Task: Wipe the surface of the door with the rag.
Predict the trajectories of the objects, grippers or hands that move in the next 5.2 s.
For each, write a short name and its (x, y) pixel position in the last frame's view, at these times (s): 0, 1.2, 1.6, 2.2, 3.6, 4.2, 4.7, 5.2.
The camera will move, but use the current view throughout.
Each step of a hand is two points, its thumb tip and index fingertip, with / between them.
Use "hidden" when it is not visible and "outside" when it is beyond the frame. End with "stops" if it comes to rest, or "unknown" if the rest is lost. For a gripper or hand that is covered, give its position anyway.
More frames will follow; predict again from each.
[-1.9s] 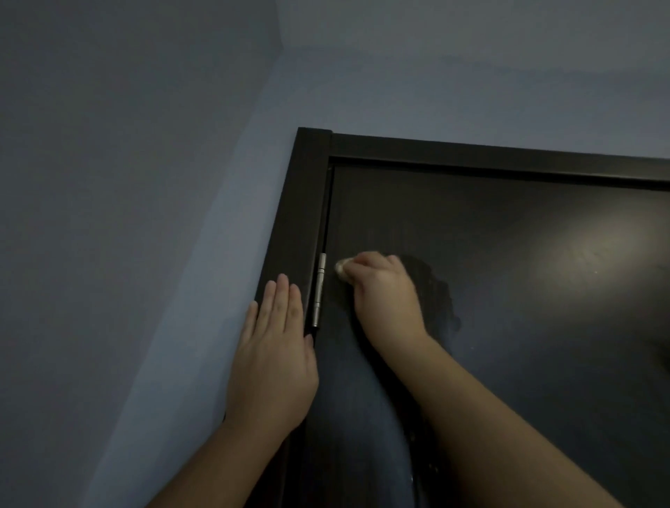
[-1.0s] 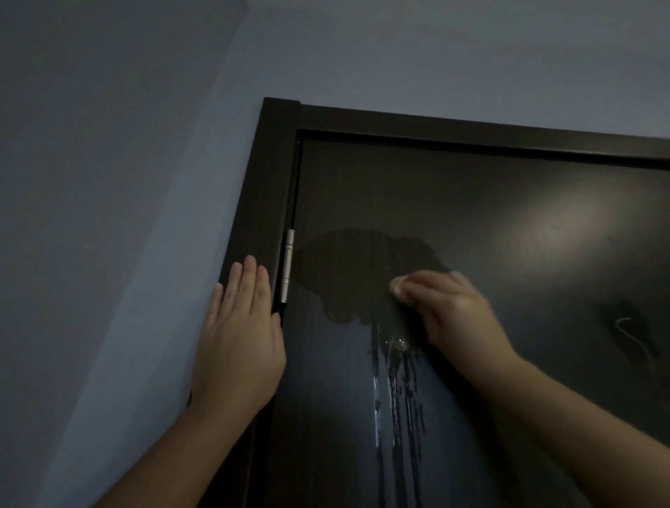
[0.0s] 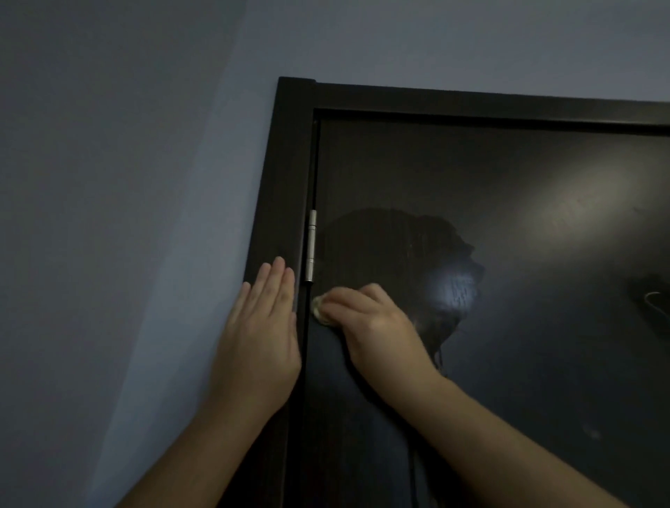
checkered rag: (320, 309) (424, 311) (380, 354) (303, 334) (394, 391) (314, 371) outside (472, 448)
left hand: (288, 311)/(287, 269) (297, 359)/(274, 297) (292, 361)/(275, 305) (280, 363)/(275, 312) (293, 383)/(268, 322) (272, 416)/(261, 356) (286, 492)/(247, 415) (282, 495)/(244, 424)
right hand: (332, 322)/(317, 312) (437, 332)/(419, 316) (399, 373)/(380, 359) (316, 350)/(303, 335) (417, 417)/(394, 397) (333, 389)/(315, 374) outside (499, 478)/(476, 448)

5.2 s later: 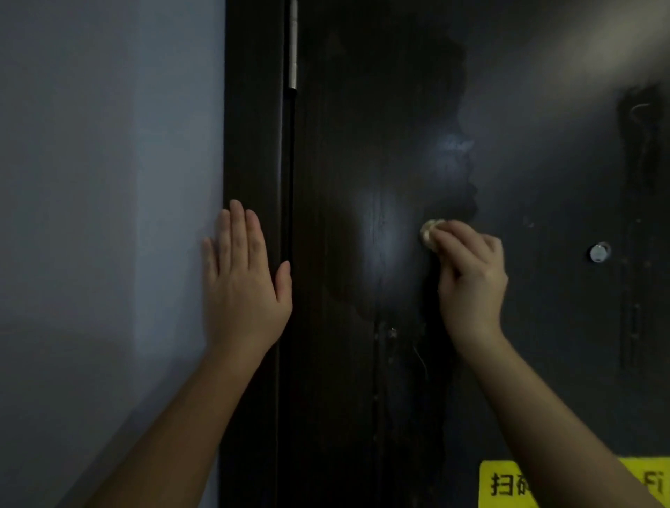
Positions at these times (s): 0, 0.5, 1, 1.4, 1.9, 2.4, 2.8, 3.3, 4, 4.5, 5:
checkered rag: (430, 233) (413, 347) (378, 299) (290, 275) (317, 348) (438, 318) (434, 349) (462, 437) (477, 398) (406, 395) (306, 385)
left hand: (282, 260)/(247, 213) (283, 291)/(249, 243) (279, 306)/(251, 259) (264, 301)/(250, 262) (264, 315)/(251, 275) (281, 353)/(256, 309) (280, 353)/(254, 310) (463, 437)/(459, 382) (487, 382)/(462, 382) (422, 382)/(409, 402) (308, 392)/(291, 354)
right hand: (445, 250)/(433, 234) (437, 364)/(419, 342) (397, 327)/(384, 302) (309, 303)/(297, 276) (336, 367)/(319, 344) (452, 348)/(447, 317) (448, 381)/(438, 350) (462, 428)/(457, 413) (508, 440)/(524, 374) (504, 455)/(515, 387) (480, 465)/(490, 395)

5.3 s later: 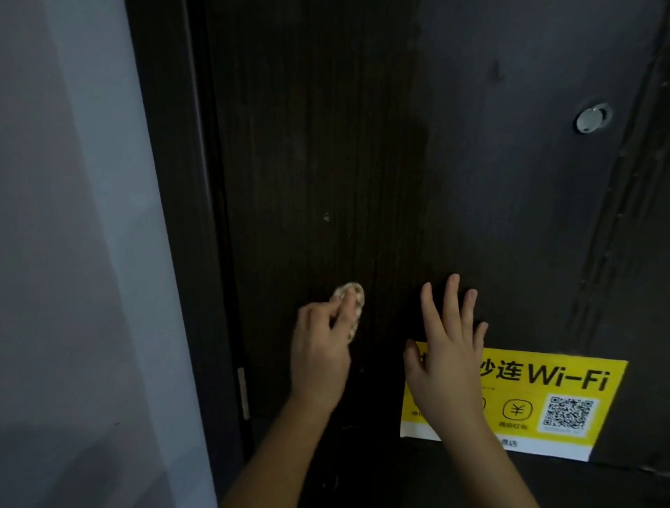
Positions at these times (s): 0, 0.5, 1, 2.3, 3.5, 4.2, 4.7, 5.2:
checkered rag: (351, 304) (339, 286) (376, 343) (338, 350) (256, 354) (317, 400) (372, 413) (280, 404)
left hand: (353, 322)/(355, 299) (326, 304)/(335, 273) (368, 343)/(376, 326) (342, 357)/(336, 349) (254, 363)/(248, 348) (322, 407)/(322, 395) (372, 422)/(373, 406) (280, 410)/(276, 399)
right hand: (408, 339)/(427, 282) (412, 341)/(428, 282) (409, 358)/(433, 298) (419, 369)/(431, 309) (413, 384)/(423, 323) stops

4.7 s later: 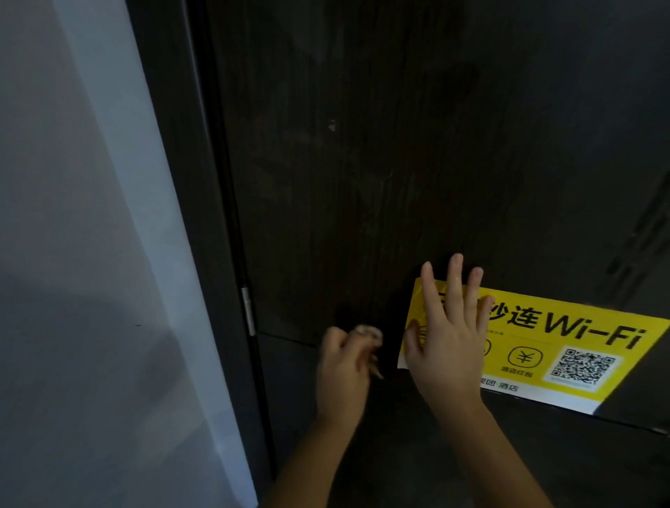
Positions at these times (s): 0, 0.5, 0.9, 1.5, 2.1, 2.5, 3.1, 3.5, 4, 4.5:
checkered rag: (370, 344) (282, 325) (383, 349) (386, 208) (405, 109) (449, 49) outside outside outside outside
left hand: (369, 351)/(372, 337) (281, 331)/(279, 321) (382, 354)/(381, 343) (384, 208)/(385, 200) (390, 117)/(412, 85) (406, 41)/(432, 26) outside outside outside outside
right hand: (411, 323)/(436, 263) (411, 324)/(434, 263) (414, 325)/(433, 264) (437, 308)/(451, 246) (456, 205)/(478, 126) (472, 57)/outside outside outside outside outside

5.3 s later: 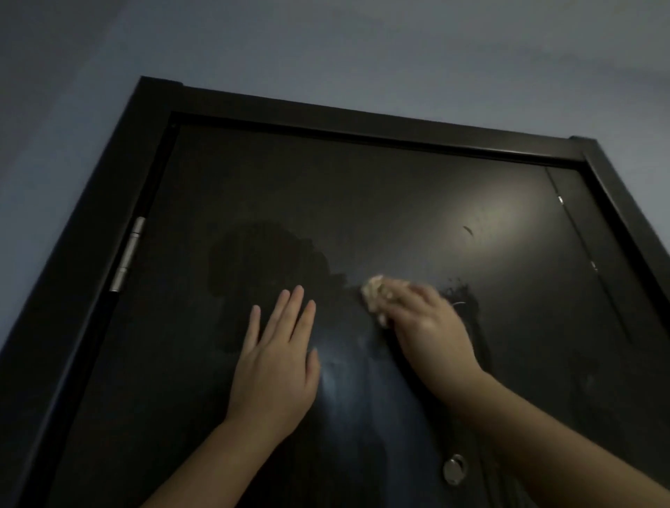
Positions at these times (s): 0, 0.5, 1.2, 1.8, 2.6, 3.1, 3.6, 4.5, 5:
checkered rag: (377, 296) (498, 265) (474, 296) (377, 317) (497, 327) (374, 396) (406, 401) (421, 445) outside
left hand: (313, 348)/(306, 307) (357, 330)/(336, 286) (355, 334)/(334, 291) (329, 335)/(338, 293) (344, 384)/(323, 334) (334, 379)/(326, 333) (336, 387)/(325, 338) (362, 434)/(344, 377) (348, 468)/(343, 404)
right hand: (389, 317)/(377, 302) (509, 286)/(497, 262) (486, 322)/(470, 305) (385, 349)/(369, 328) (508, 352)/(498, 336) (389, 426)/(375, 405) (424, 429)/(408, 410) (449, 461)/(433, 458) outside

